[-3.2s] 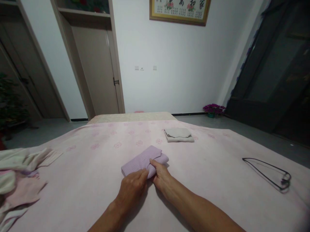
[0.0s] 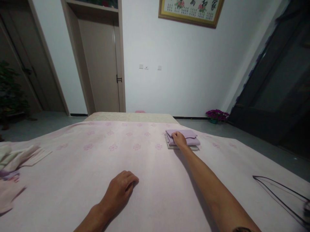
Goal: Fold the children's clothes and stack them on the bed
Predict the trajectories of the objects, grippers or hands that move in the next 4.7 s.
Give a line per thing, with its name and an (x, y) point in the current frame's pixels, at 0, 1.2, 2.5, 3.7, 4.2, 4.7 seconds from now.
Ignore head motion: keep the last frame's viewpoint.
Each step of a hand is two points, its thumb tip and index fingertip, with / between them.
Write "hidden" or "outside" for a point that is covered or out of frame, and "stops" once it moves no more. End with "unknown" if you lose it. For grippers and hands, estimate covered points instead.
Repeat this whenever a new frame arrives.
cream patterned shirt with purple collar: hidden hidden outside hidden (60, 197) (114, 192)
left hand: (133, 182)/(138, 185) (133, 182)/(137, 185) (128, 185)/(132, 172) unknown
right hand: (174, 134)/(173, 137) (178, 132)/(180, 127) (157, 182)/(158, 168) (159, 187)/(158, 174) (166, 180)/(164, 170) (166, 179)/(162, 173)

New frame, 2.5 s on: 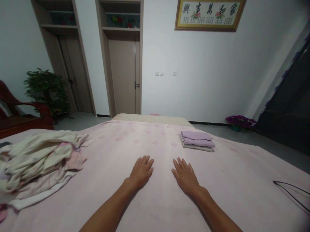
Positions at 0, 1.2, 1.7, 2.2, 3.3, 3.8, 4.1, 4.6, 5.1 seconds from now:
cream patterned shirt with purple collar: (36, 158) hidden (123, 157) (142, 170) (144, 170) (144, 168) (147, 170) (154, 166) (165, 173)
right hand: (174, 170)/(174, 161) (176, 174)/(175, 165) (182, 169)/(180, 163) (182, 168)/(179, 164) (175, 174)/(172, 175) (173, 176)/(170, 177) (176, 173)/(171, 169) (173, 177)/(170, 166) (189, 162)/(185, 162)

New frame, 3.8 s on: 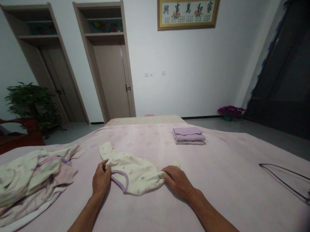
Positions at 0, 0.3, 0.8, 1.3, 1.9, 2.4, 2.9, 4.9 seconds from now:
cream patterned shirt with purple collar: (136, 171) (139, 173) (144, 167) (158, 173) (160, 173) (159, 173) (158, 171) (162, 179)
left hand: (109, 165)/(107, 160) (133, 156)/(134, 152) (148, 179)/(154, 178) (127, 165)/(129, 161) (146, 190)/(148, 177) (142, 180)/(143, 180) (136, 169)/(137, 169) unknown
right hand: (164, 175)/(162, 176) (167, 171)/(162, 167) (163, 176)/(160, 165) (179, 158)/(176, 158) (177, 162)/(175, 162) (179, 163)/(177, 164) (178, 161)/(178, 163) (189, 128)/(189, 132)

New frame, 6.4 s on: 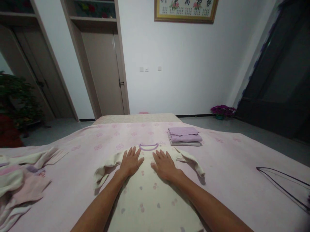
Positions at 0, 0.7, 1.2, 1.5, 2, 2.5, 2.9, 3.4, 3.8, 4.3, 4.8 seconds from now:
cream patterned shirt with purple collar: (150, 188) (154, 182) (154, 183) (154, 183) (152, 183) (152, 183) (152, 183) (152, 183) (150, 183) stops
left hand: (142, 159)/(140, 150) (147, 195)/(149, 177) (147, 196)/(150, 178) (147, 195)/(150, 179) (146, 195)/(150, 179) (145, 198)/(150, 180) (147, 219)/(154, 193) outside/(143, 220) (137, 230)/outside (134, 222)/(136, 226) (133, 221)/(136, 226)
right hand: (153, 165)/(155, 154) (202, 172)/(201, 158) unknown

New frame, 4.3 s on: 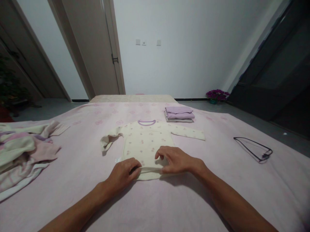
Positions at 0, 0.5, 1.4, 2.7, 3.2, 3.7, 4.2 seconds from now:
left hand: (138, 169)/(139, 172) (137, 168)/(139, 171) (142, 174)/(146, 176) (142, 174)/(144, 176) (127, 172)/(133, 171) (120, 176)/(124, 179) (130, 167)/(131, 170)
right hand: (163, 170)/(158, 159) (176, 166)/(169, 168) (152, 125)/(150, 124) (154, 128)/(152, 123) (188, 171)/(182, 162) (193, 173)/(185, 172) (183, 155)/(176, 154)

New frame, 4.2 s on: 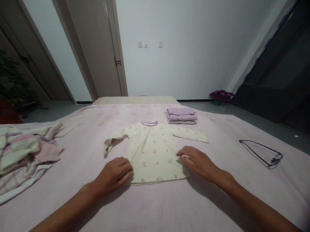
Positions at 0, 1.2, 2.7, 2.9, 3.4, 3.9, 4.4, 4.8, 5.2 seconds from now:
left hand: (131, 171)/(131, 174) (99, 142)/(105, 141) (126, 126)/(129, 125) (144, 130)/(144, 126) (120, 129)/(122, 129) (115, 127)/(115, 127) (108, 140)/(105, 141) (109, 134)/(106, 139) (115, 140)/(116, 132)

